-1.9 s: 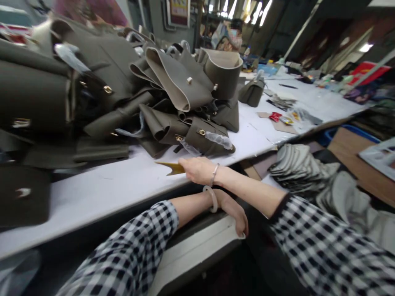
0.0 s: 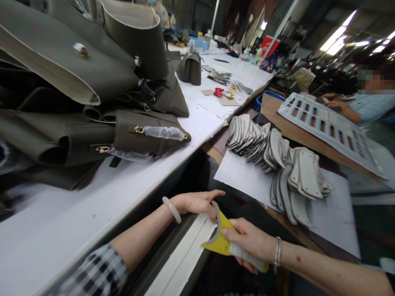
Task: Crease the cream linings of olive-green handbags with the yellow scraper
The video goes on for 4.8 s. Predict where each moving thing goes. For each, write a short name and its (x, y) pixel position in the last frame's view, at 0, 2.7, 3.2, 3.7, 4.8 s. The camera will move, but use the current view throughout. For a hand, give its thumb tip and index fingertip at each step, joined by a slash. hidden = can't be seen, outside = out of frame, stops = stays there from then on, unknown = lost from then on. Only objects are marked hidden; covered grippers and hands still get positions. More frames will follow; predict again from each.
yellow scraper: (226, 236) hidden (217, 200) (214, 197) (217, 209)
olive-green handbag with cream lining: (179, 259) (180, 290) (181, 281) (185, 272) (186, 276)
left hand: (215, 224)/(225, 195) (202, 212)/(203, 224) (199, 211)/(186, 192) (200, 211)/(203, 195) (202, 213)/(206, 204)

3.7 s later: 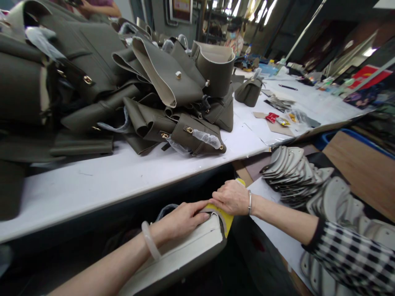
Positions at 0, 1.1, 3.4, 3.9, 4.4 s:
yellow scraper: (226, 212) (226, 225) hidden hidden (231, 239)
left hand: (210, 214)/(217, 204) (211, 217)/(217, 214) unknown
right hand: (209, 200)/(219, 201) (212, 206)/(222, 211) unknown

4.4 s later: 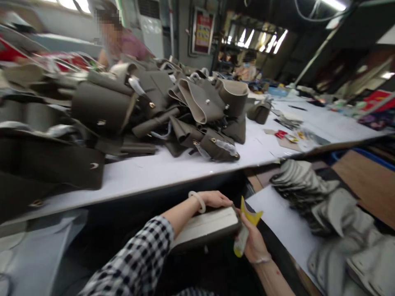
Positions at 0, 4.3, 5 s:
yellow scraper: (246, 224) (165, 211) (166, 212)
right hand: (239, 212)/(233, 210) (147, 227)/(161, 216) (147, 229)/(162, 218)

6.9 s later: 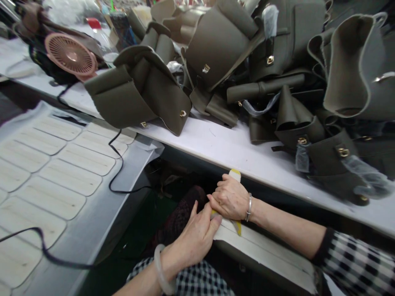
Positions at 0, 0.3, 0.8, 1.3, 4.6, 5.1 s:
yellow scraper: (231, 206) (235, 215) (251, 216) (227, 198) hidden hidden
olive-green handbag with cream lining: (265, 257) (267, 267) (261, 258) (265, 255) hidden hidden
right hand: (207, 198)/(220, 205) (212, 201)/(223, 211) (227, 195)/(240, 210) (221, 216)/(216, 183) unknown

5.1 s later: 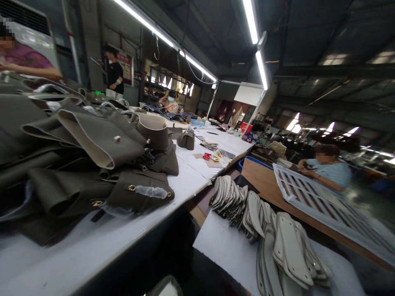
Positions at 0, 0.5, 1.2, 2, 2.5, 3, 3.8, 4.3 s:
yellow scraper: hidden outside outside hidden hidden outside (48, 286) (48, 286)

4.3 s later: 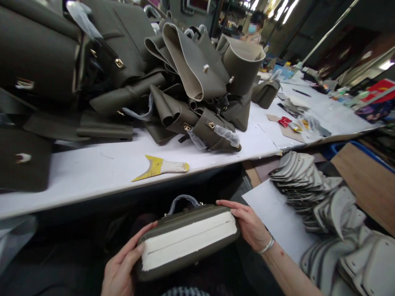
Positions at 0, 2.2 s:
olive-green handbag with cream lining: (188, 242) (181, 237)
left hand: (144, 239)/(150, 226) (141, 248)/(145, 227)
right hand: (230, 210)/(219, 202) (264, 228)/(260, 212)

